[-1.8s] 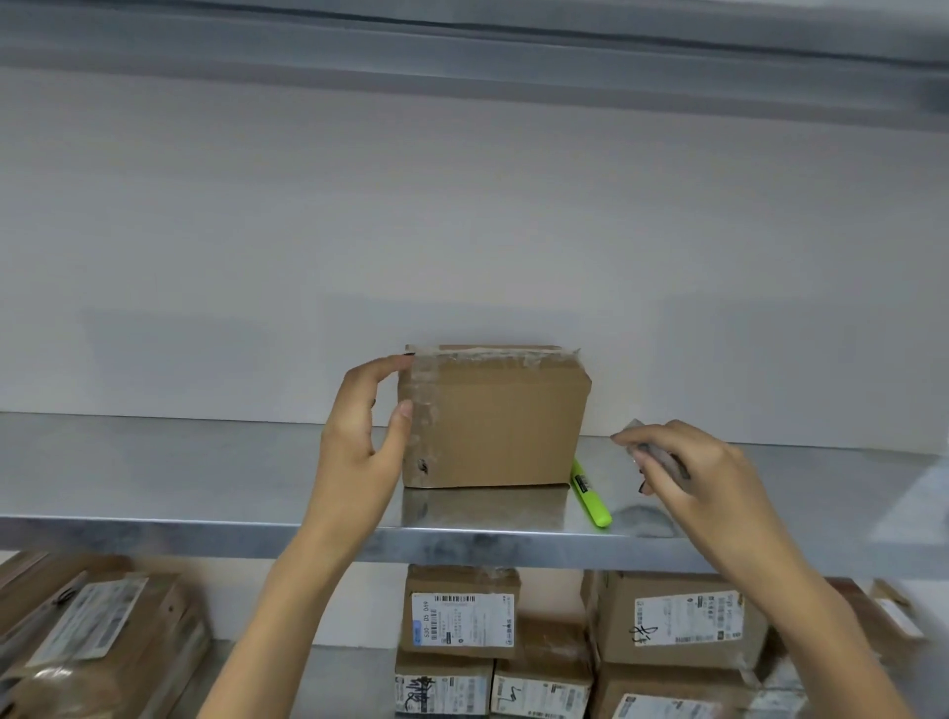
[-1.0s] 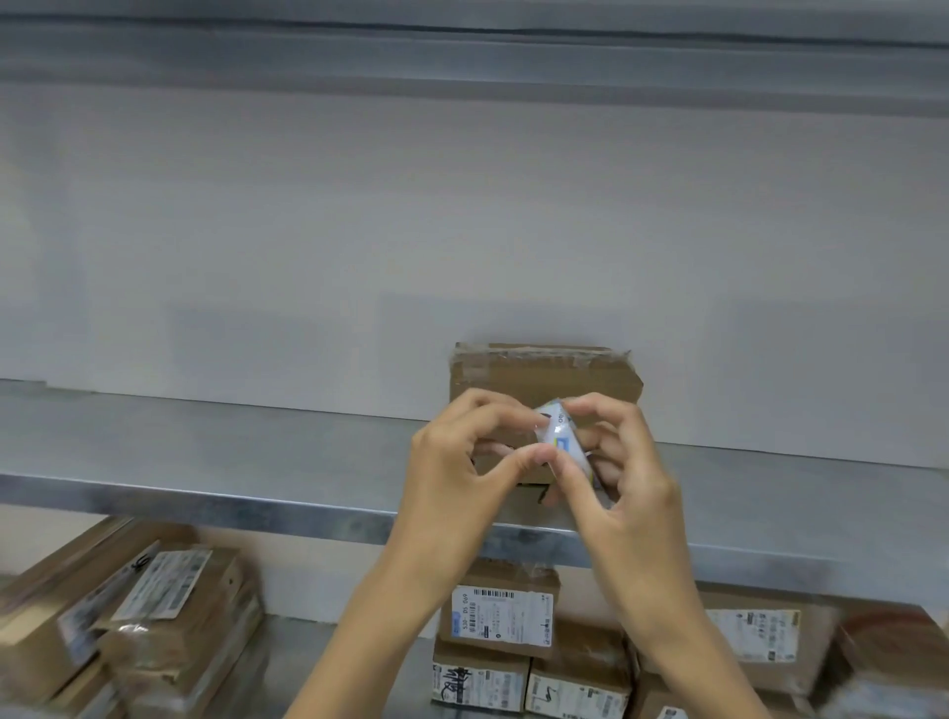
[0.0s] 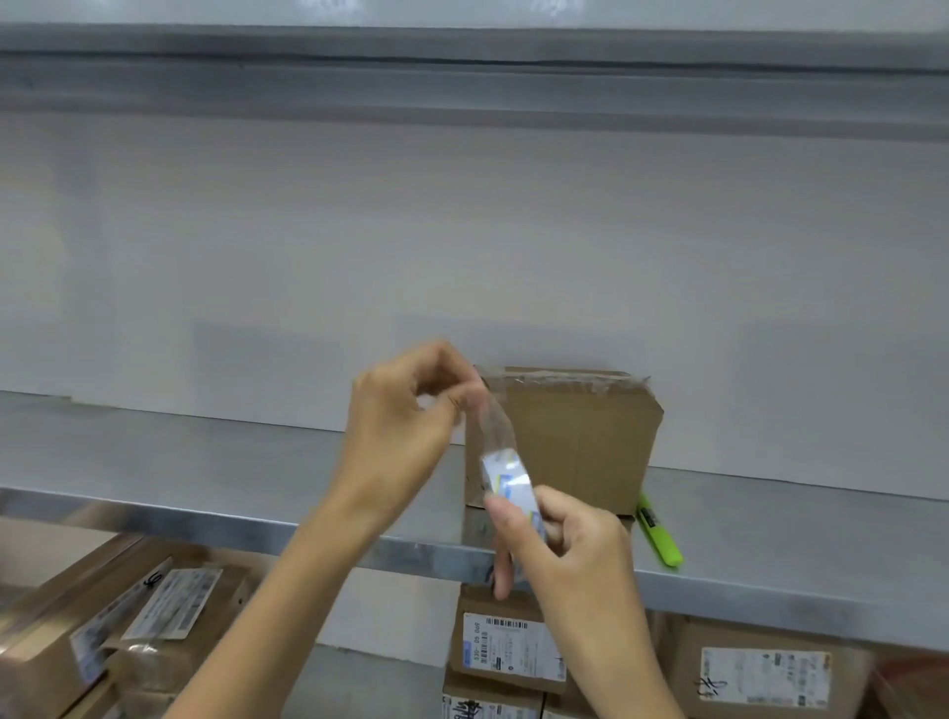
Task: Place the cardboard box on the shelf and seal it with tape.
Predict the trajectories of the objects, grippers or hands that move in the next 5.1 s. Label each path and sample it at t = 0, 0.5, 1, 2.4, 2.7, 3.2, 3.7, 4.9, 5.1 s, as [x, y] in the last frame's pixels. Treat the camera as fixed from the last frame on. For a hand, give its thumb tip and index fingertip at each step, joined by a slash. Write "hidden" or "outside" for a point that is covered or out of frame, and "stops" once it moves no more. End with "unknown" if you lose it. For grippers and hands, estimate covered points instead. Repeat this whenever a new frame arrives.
brown cardboard box: [564, 442] [564, 442] [564, 442] [550, 409] [507, 427] [551, 473] [555, 457] [560, 474] [569, 473]
roll of clear tape: [513, 497] [488, 504] [491, 502] [516, 488] [565, 444] [581, 422] [665, 432] [676, 511] [663, 515]
left hand: [477, 391]/[476, 397] [465, 321]/[473, 327] [478, 362]/[480, 363] [463, 433]/[480, 379] [486, 460]/[449, 425] [531, 495]/[529, 413] [527, 492]/[524, 429] [498, 491]/[504, 432] [505, 498]/[524, 417]
right hand: [485, 491]/[493, 542] [474, 480]/[451, 521] [477, 464]/[454, 504] [518, 446]/[479, 487] [544, 375]/[529, 449] [512, 368]/[541, 428] [575, 402]/[650, 428] [615, 452]/[682, 473] [602, 461]/[661, 480]

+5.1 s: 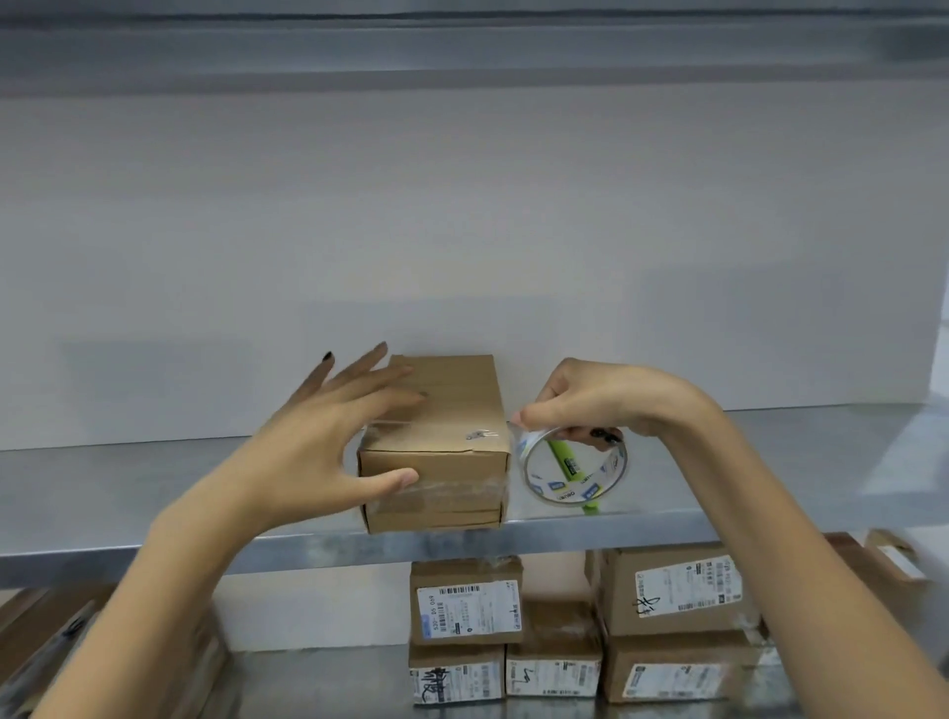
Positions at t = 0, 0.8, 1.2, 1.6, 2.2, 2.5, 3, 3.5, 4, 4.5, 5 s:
brown cardboard box: [440, 442] [423, 425] [420, 431] [402, 432] [396, 441] [393, 435] [482, 453] [497, 453] [396, 446] [397, 443] [393, 406]
roll of clear tape: [572, 463] [542, 405] [442, 342] [525, 362] [511, 436] [499, 434] [447, 380] [461, 390] [519, 409] [519, 442] [496, 361]
left hand: [420, 474]/[433, 390] [427, 417]/[425, 366] [436, 433]/[378, 344] [415, 411]/[398, 385] [421, 428]/[434, 389] [406, 421]/[380, 392] [407, 455]/[399, 435] [483, 473]/[477, 413] [380, 481]/[376, 410] [440, 494]/[423, 374] [446, 444]/[406, 359]
right hand: [514, 421]/[567, 430] [552, 336]/[546, 398] [384, 268]/[410, 338] [441, 338]/[493, 348] [441, 399]/[494, 414] [417, 382]/[470, 427] [420, 309]/[435, 359] [418, 327]/[461, 370] [447, 383]/[503, 398] [447, 414]/[503, 428] [488, 305]/[509, 366]

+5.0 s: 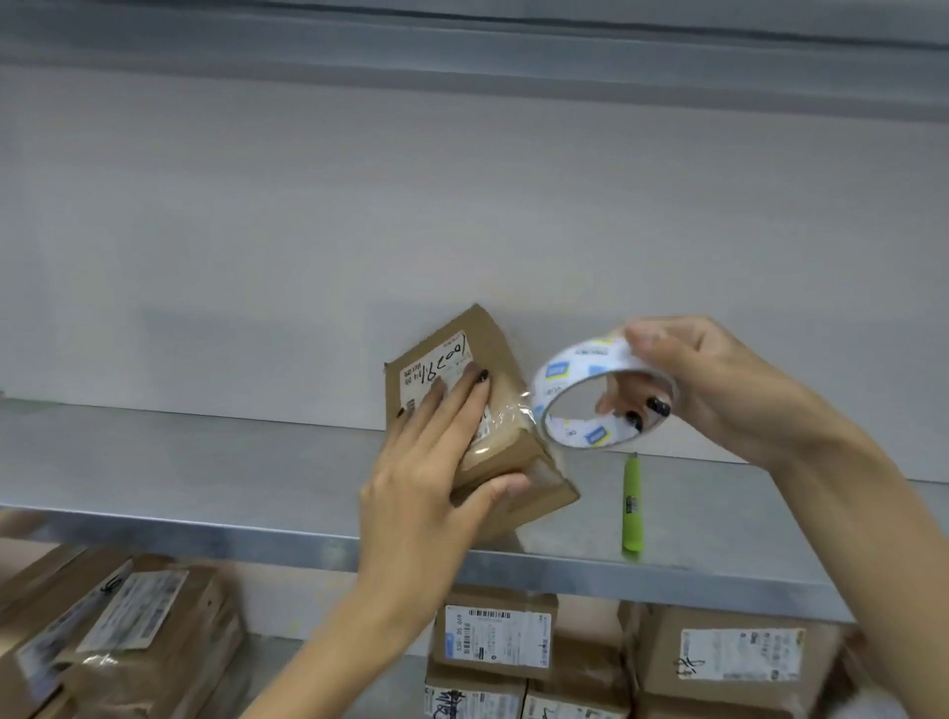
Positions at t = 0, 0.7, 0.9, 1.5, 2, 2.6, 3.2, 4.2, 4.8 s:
brown cardboard box: [474, 422] [491, 445] [493, 446] [484, 446] [500, 444] [506, 466] [492, 462] [501, 463] [570, 478]
roll of clear tape: [602, 393] [605, 370] [616, 393] [617, 439] [614, 435] [510, 389] [534, 440] [611, 440] [611, 440]
green utility knife: [632, 506] [632, 506] [632, 506] [632, 506] [632, 506] [632, 506] [632, 506] [632, 506] [703, 496]
left hand: [528, 472]/[491, 375] [501, 433]/[480, 392] [504, 435]/[481, 392] [490, 441]/[470, 398] [527, 451]/[514, 371] [507, 459]/[483, 365] [495, 468]/[483, 425] [420, 405]/[459, 392] [523, 429]/[546, 435]
right hand: [610, 334]/[610, 399] [512, 343]/[565, 367] [531, 362]/[601, 374] [549, 403]/[621, 419] [543, 375]/[601, 429] [451, 355]/[498, 384] [514, 454]/[548, 458] [657, 456]/[628, 454] [690, 457]/[681, 440]

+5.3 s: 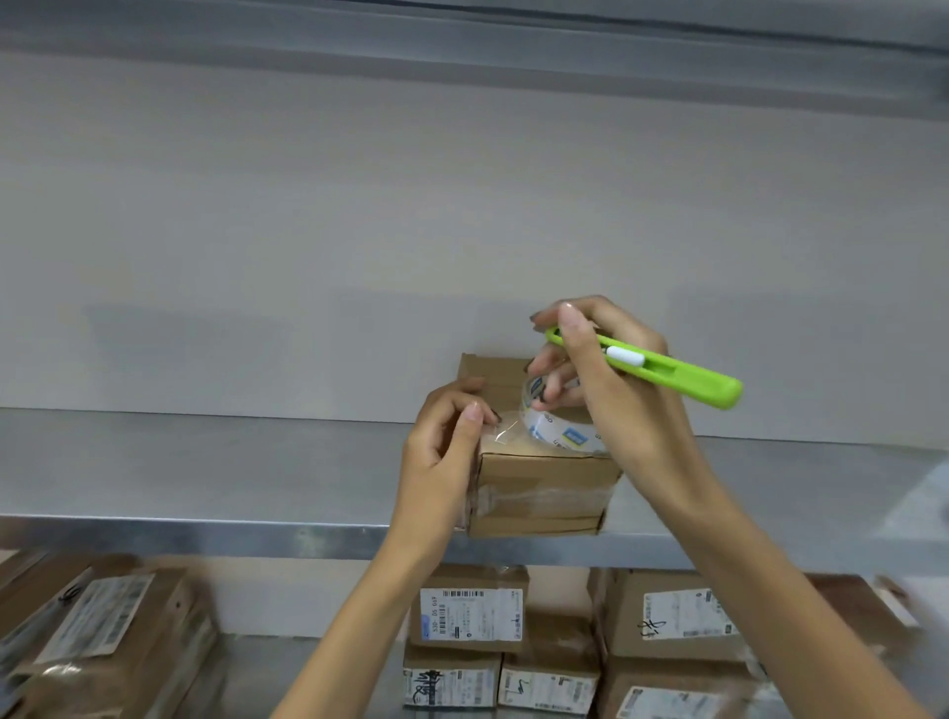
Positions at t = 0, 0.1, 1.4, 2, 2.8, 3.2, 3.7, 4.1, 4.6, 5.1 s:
roll of clear tape: [566, 418] [566, 418] [566, 418] [566, 418] [566, 418] [548, 413] [606, 395] [593, 374] [609, 358] [582, 364]
green utility knife: [645, 366] [640, 355] [567, 349] [655, 389] [606, 516] stops
left hand: [480, 404]/[497, 426] [485, 409]/[494, 427] [483, 420]/[485, 428] [496, 421]/[477, 425] [486, 411]/[484, 426] [485, 414]/[489, 427] [486, 420]/[489, 427] [522, 399]/[530, 383] [570, 333]/[567, 322] [540, 312]/[551, 315]
right hand: [558, 310]/[535, 337] [548, 306]/[528, 346] [516, 348]/[531, 395] [594, 355]/[582, 353] [582, 351]/[572, 341] [485, 413]/[508, 414] [576, 391]/[582, 396] [559, 360]/[559, 363] [568, 334]/[569, 338] [551, 354]/[547, 321]

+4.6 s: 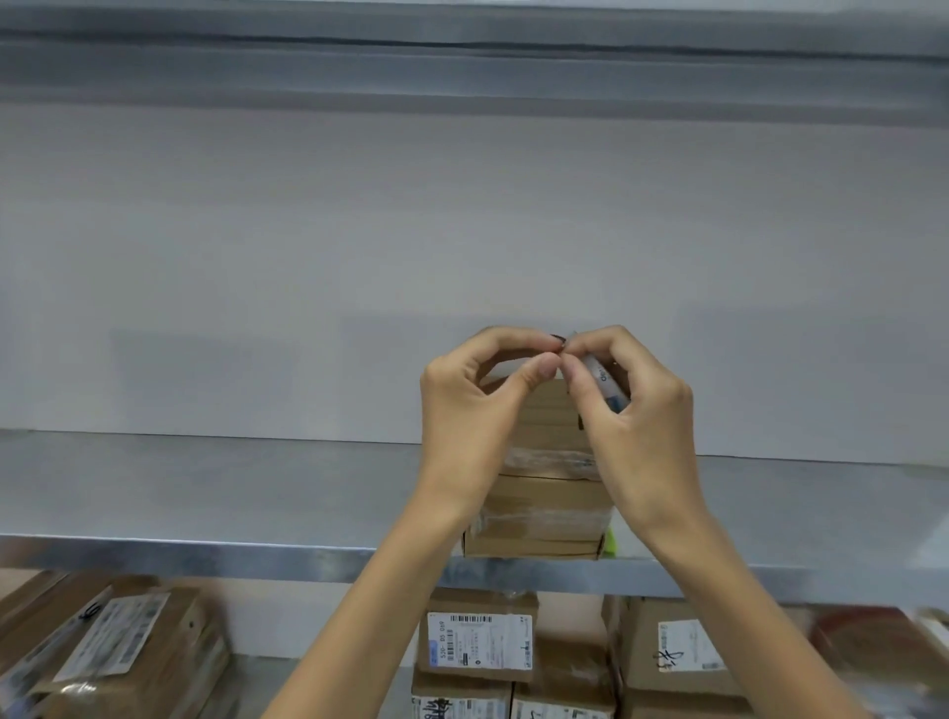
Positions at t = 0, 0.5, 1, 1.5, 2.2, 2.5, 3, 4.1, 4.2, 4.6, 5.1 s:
brown cardboard box: [540, 467] [540, 467] [540, 467] [540, 467] [539, 467] [529, 466] [524, 456] [472, 457] [491, 458] [474, 466] [477, 469]
roll of clear tape: [601, 381] [573, 388] [623, 339] [616, 351] [647, 475] [667, 489] stops
left hand: [562, 356]/[558, 345] [534, 335]/[543, 338] [529, 350]/[527, 343] [570, 356]/[563, 360] [519, 414]/[531, 380] [494, 419]/[493, 372] [471, 420]/[467, 363] [410, 426]/[451, 407] [415, 451]/[454, 435] [477, 507]/[459, 425] [462, 489]/[458, 444]
right hand: [560, 357]/[562, 361] [542, 377]/[538, 345] [571, 367]/[579, 308] [564, 351]/[577, 366] [623, 464]/[624, 441] [545, 455]/[525, 422] [550, 471]/[573, 406] [514, 454]/[516, 394] [521, 431]/[502, 386] [434, 487]/[425, 468] [522, 491]/[557, 430]

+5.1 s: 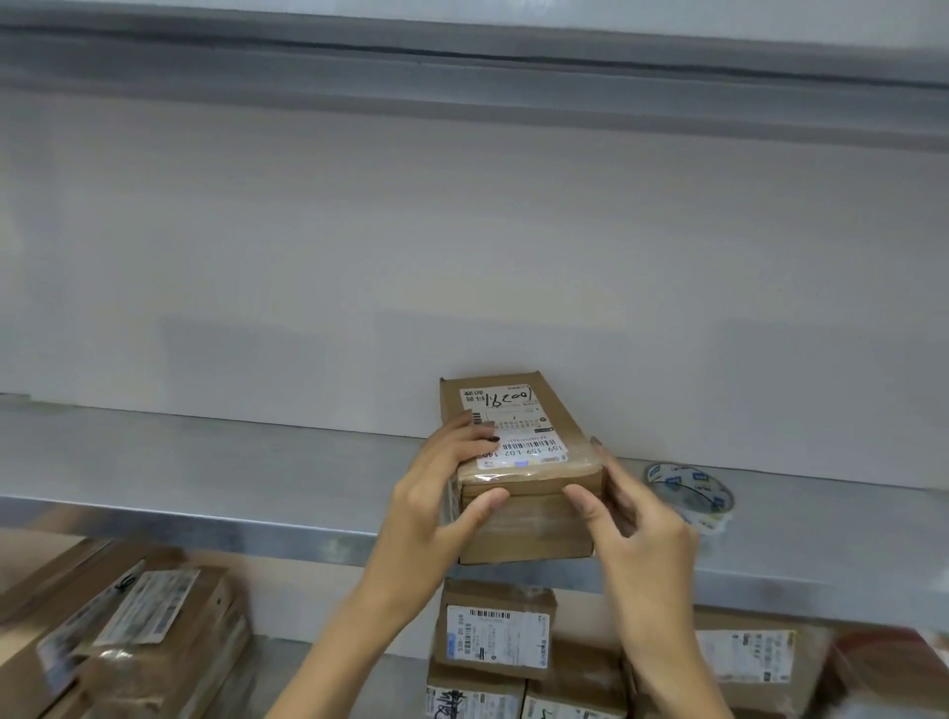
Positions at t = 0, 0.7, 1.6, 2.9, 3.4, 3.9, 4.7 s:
brown cardboard box: [519, 467] [506, 459] outside [606, 671] [620, 662] [617, 654] [592, 651]
left hand: [504, 485]/[499, 442] [448, 390]/[445, 385] outside/[521, 717] [534, 615]/[548, 577] [573, 552]/[552, 548] [586, 552]/[574, 542] [585, 577]/[581, 592]
right hand: [561, 490]/[595, 434] [575, 473]/[563, 447] outside outside outside [601, 718]/outside outside

